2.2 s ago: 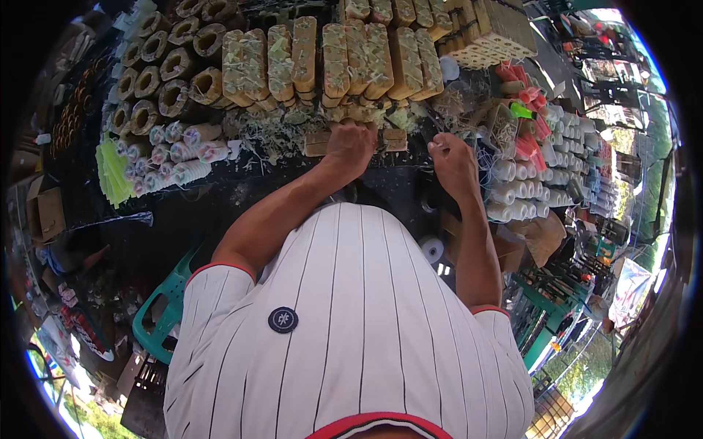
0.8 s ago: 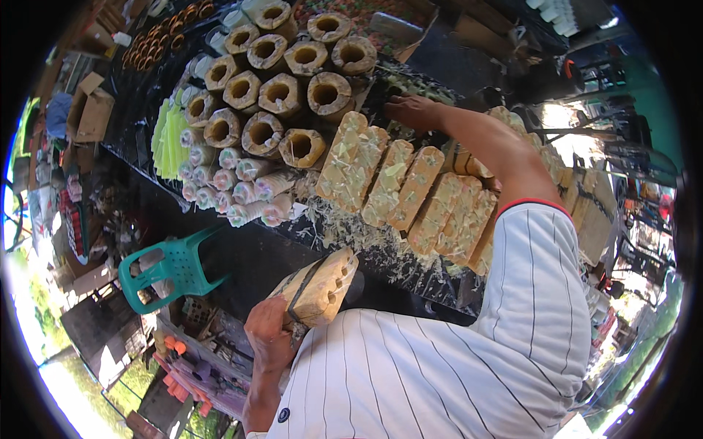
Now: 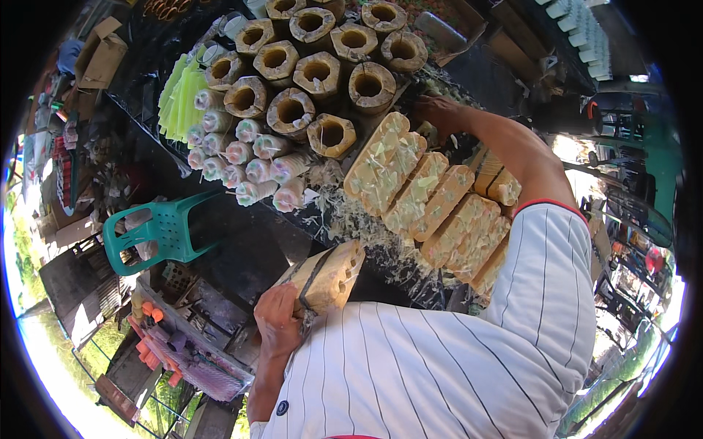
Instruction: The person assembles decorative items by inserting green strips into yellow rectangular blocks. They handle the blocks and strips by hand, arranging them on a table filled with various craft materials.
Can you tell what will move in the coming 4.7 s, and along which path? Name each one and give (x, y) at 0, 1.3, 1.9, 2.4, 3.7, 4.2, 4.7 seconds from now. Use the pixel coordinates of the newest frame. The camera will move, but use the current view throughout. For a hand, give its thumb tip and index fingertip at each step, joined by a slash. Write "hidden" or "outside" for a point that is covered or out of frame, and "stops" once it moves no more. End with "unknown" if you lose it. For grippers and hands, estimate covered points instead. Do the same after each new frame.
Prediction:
yellow block mold with open holes and black straps: (324, 281) (357, 260) (358, 258) (360, 256) (268, 218) (270, 198) (248, 181)
pale green wax scrap: hidden hidden hidden hidden (483, 151) (384, 264) (394, 257)
left hand: (296, 307)/(295, 288) (342, 282)/(350, 258) (349, 274)/(357, 260) (359, 269)/(363, 262) (261, 294)/(223, 243) (245, 259)/(226, 221) (220, 259)/(189, 189)
right hand: (442, 142)/(414, 117) (435, 96)/(453, 90) (444, 136)/(447, 131) (427, 152)/(416, 122) (475, 142)/(474, 135) (397, 266)/(396, 252) (465, 116)/(475, 104)

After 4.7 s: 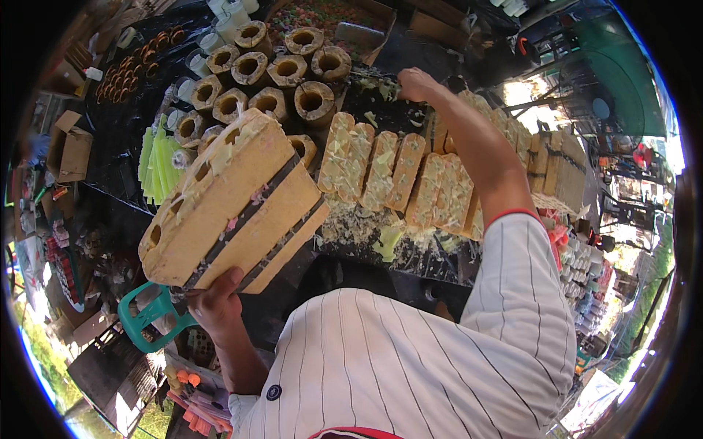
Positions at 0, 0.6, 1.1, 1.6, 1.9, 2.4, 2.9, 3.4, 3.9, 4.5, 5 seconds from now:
yellow block mold with open holes and black straps: (235, 206) (282, 99) (283, 86) (290, 81) (298, 78) (305, 82) (294, 83) (280, 68) (279, 71) (283, 62) (323, 33)
left hand: (231, 275)/(190, 230) (274, 172)/(252, 149) (267, 146)/(233, 114) (276, 137)/(254, 110) (287, 130)/(264, 104) (292, 126)/(274, 101) (286, 135)/(276, 111) (260, 118)/(250, 102) (261, 133)/(252, 106) (259, 115)/(253, 95) (298, 54)/(293, 39)
right hand: (398, 97)/(403, 84) (374, 91)/(377, 90) (358, 125)/(355, 116) (394, 91)/(390, 82) (396, 96)/(388, 84) (393, 103)/(381, 97) (397, 97)/(384, 90) (407, 101)/(412, 92) (409, 93)/(412, 90) (389, 132)/(407, 106) (389, 135)/(387, 128)

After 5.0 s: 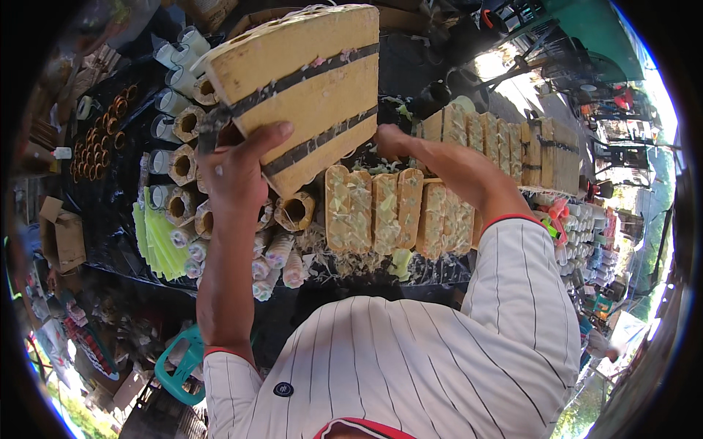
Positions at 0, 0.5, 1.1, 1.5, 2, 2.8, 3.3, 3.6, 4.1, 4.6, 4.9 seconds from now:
yellow block mold with open holes and black straps: (302, 93) (375, 102) (365, 124) (407, 92) (414, 143) (369, 108) (372, 127) (360, 121) (385, 123) stops
pale green wax scrap: (401, 264) (401, 264) (401, 264) (401, 264) (401, 264) (401, 264) (401, 264) (401, 264) (390, 258) (384, 255) (393, 248)
pale green wax scrap: hidden (492, 239) (429, 301) (425, 262) (425, 263) (425, 263) (425, 263) (425, 263) hidden hidden hidden
left hand: (282, 130)/(270, 106) (373, 97)/(366, 85) (360, 111)/(351, 108) (387, 113)/(376, 86) (379, 113)/(414, 91) (359, 99)/(350, 91) (358, 120)/(350, 123) (349, 125)/(332, 128) (379, 277)/(380, 266) (365, 270)/(365, 248) (375, 274)/(388, 265)
right hand: (382, 154)/(378, 147) (480, 241)/(490, 221) (424, 296)/(430, 287) (430, 269)/(436, 261) (485, 147)/(455, 126) (519, 204)/(514, 182) (442, 287)/(439, 279) (429, 282)/(430, 283) (384, 255)/(410, 243) (442, 254)/(451, 244) (448, 256)/(451, 246)

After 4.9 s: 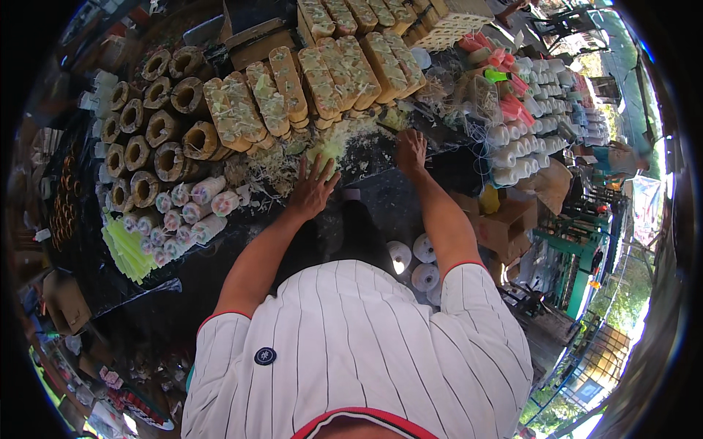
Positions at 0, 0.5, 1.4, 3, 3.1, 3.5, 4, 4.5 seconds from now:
yellow block mold with green-crusted top: (316, 16) (316, 16) (316, 16) outside outside (345, 160) (322, 185) (320, 181)
black rubber band: hidden hidden hidden outside (357, 2) (381, 153) (343, 177) (381, 178)
black rubber band: hidden hidden hidden outside outside (340, 160) (313, 186) (301, 182)
left hand: (326, 186)/(336, 172) (313, 179)/(321, 159) (362, 174)/(361, 154) outside outside (356, 181)/(321, 137) (318, 190)/(295, 185) (296, 183)/(291, 180)
right hand: (400, 143)/(399, 131) (374, 133)/(389, 114) (375, 129)/(390, 110) (414, 168)/(411, 171) (410, 164)/(405, 168) (404, 148)/(374, 150) (357, 211)/(368, 204) (380, 176)/(384, 174)

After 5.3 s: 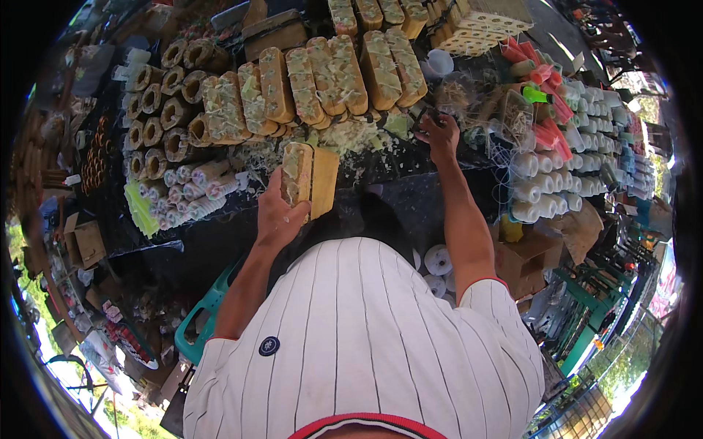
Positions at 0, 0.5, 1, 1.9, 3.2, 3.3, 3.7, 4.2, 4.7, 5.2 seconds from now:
yellow block mold with green-crusted top: (309, 179) (320, 171) (316, 170) (313, 183) (322, 173) (324, 176) (327, 173) (333, 166) (332, 163) (329, 158)
left hand: (306, 201)/(285, 166) (315, 199)/(303, 158) (309, 211)/(293, 172) (300, 200)/(313, 208) (318, 180)/(323, 171) (319, 185)/(324, 174) (317, 183)/(318, 179) (323, 175)/(324, 165) (322, 175)/(319, 161) (320, 172)/(315, 153)
right hand: (425, 113)/(427, 117) (416, 116)/(425, 108) (346, 172)/(356, 157) (323, 199)/(303, 175) (343, 176)/(331, 167) (343, 177)/(331, 172) (344, 174)/(331, 171) (349, 162)/(338, 156) (348, 176)/(357, 174) (337, 168)/(343, 167)

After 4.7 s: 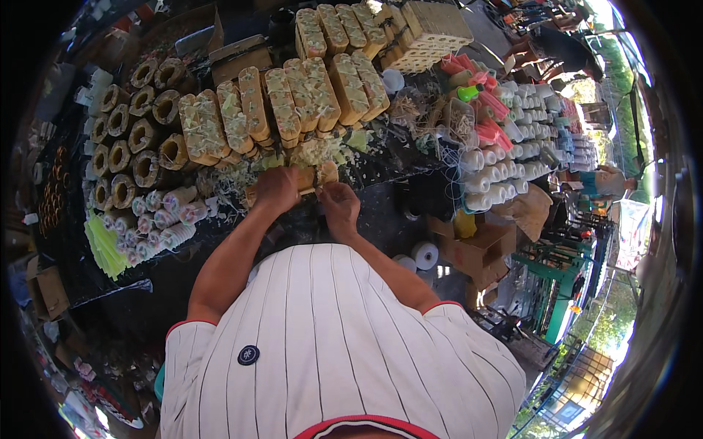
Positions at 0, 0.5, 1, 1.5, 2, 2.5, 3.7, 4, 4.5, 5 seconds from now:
yellow block mold with green-crusted top: (301, 181) (298, 176) (298, 177) (300, 181) (309, 182) (286, 183) (323, 172) (314, 183) (302, 194) (324, 188)
left hand: (293, 194)/(289, 180) (291, 190)/(285, 173) (291, 193)/(284, 174) (296, 195)/(293, 175) (301, 201)/(300, 181) (272, 208)/(262, 182) (322, 191)/(308, 164) (309, 201)/(301, 178) (279, 207)/(271, 186) (267, 174)/(297, 171)
right hand: (318, 191)/(326, 189) (307, 186)/(312, 184) (306, 190)/(309, 190) (331, 170)/(329, 179) (339, 175)/(337, 165) (361, 151)/(352, 153) (355, 141)/(339, 147) (345, 172)/(342, 158) (337, 207)/(336, 178) (294, 209)/(297, 187)

